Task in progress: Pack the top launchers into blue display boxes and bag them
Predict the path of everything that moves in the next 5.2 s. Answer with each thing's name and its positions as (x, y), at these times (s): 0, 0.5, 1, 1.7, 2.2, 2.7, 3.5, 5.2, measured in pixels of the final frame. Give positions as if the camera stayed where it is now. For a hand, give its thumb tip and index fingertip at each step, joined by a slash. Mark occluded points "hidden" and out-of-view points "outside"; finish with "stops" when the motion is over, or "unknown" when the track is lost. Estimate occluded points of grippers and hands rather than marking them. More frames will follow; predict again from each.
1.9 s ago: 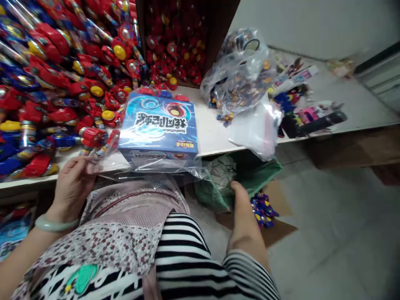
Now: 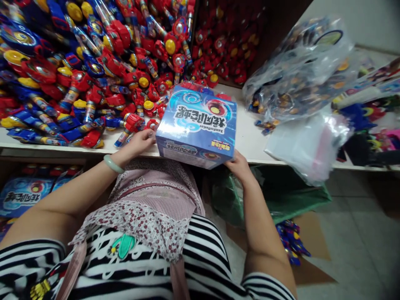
filled blue display box: (199, 125) (204, 117) (208, 110) (214, 112) (140, 117) outside (40, 186) outside
clear plastic bag: (198, 137) (202, 124) (205, 113) (198, 110) (105, 114) outside (43, 185) hidden

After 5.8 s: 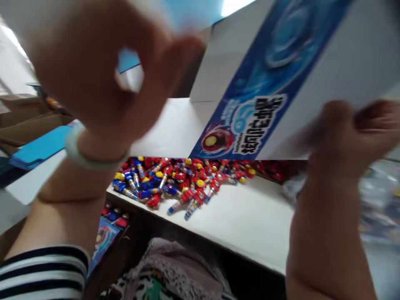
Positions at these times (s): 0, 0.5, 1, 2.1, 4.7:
folding display box with white lid: (269, 92) (308, 196) (345, 292) (306, 257) (262, 185)

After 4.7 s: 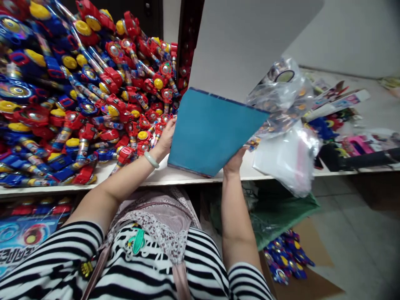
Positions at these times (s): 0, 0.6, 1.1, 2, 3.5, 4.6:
light blue cardboard insert: (211, 133) (198, 138) (192, 149) (181, 146) stops
red top launcher: hidden hidden hidden (155, 134) (192, 117) (187, 118)
red top launcher: hidden hidden hidden (142, 151) (175, 146) (173, 142)
red top launcher: hidden hidden hidden (124, 153) (163, 150) (159, 145)
left hand: (180, 121)/(182, 123) (181, 129)/(181, 118) (184, 139)/(185, 135) (125, 163)/(122, 163) (172, 161)/(172, 157) (170, 155)/(169, 154)
right hand: (247, 142)/(230, 129) (223, 120)/(223, 114) (201, 129)/(202, 125) (151, 134)/(153, 128) (189, 122)/(191, 107) (186, 128)/(191, 110)

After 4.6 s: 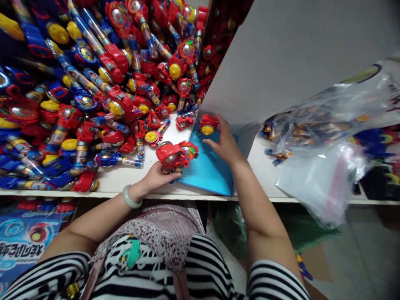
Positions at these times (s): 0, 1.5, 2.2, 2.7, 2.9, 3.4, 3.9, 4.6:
red top launcher: (186, 153) (209, 136) (201, 144) stops
red top launcher: (169, 156) (198, 119) (172, 137) (224, 160) (216, 164) (207, 161) (200, 159) (195, 164)
red top launcher: (153, 137) (153, 137) (153, 137) (153, 137) (153, 136) (155, 137) (149, 159) (230, 195)
left hand: (182, 172)/(179, 168) (210, 144)/(202, 130) (185, 158)/(175, 160) (178, 165)/(175, 146) (157, 143)/(152, 130) (156, 149)/(162, 147) (149, 148)/(153, 141) (132, 170)/(133, 160)
right hand: (204, 137)/(214, 115) (204, 147)/(214, 124) (199, 160)/(218, 132) (210, 163)/(246, 146) (211, 168)/(229, 158) (204, 167)/(215, 154) (202, 166)/(209, 152) (203, 191)/(215, 174)

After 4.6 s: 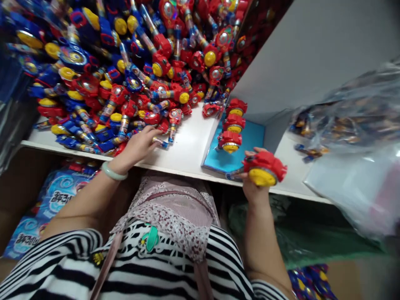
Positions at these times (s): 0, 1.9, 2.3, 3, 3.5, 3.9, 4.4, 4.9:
folding display box with white lid: (259, 112) (259, 112) (267, 102) (261, 102) (260, 100) (258, 99) (260, 106) (247, 108)
red top launcher: (262, 169) (211, 154) stops
blue top launcher: (149, 138) (357, 121) (270, 118) (259, 108) (260, 110) (259, 108) (252, 117) (249, 113)
left hand: (166, 145)/(167, 137) (217, 136)/(217, 127) (209, 153)/(214, 139) (200, 148)/(207, 136) (199, 149)/(205, 136) (199, 151)/(205, 136) (202, 149)/(209, 134) (114, 139)/(114, 132)
right hand: (232, 168)/(246, 154) (299, 126)/(350, 105) (263, 127)/(275, 108) (254, 121)/(264, 100) (254, 120)/(264, 99) (250, 121)/(259, 100) (245, 124)/(248, 105) unknown

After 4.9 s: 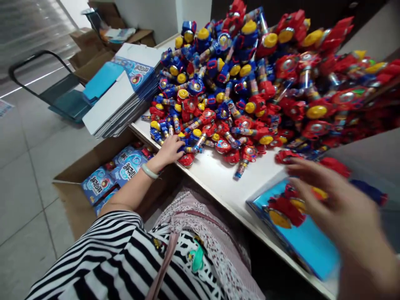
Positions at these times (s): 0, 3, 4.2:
blue top launcher: (182, 145) outside outside
blue top launcher: hidden (277, 131) outside
left hand: (184, 149)/(187, 143) (276, 154)/(258, 114) outside

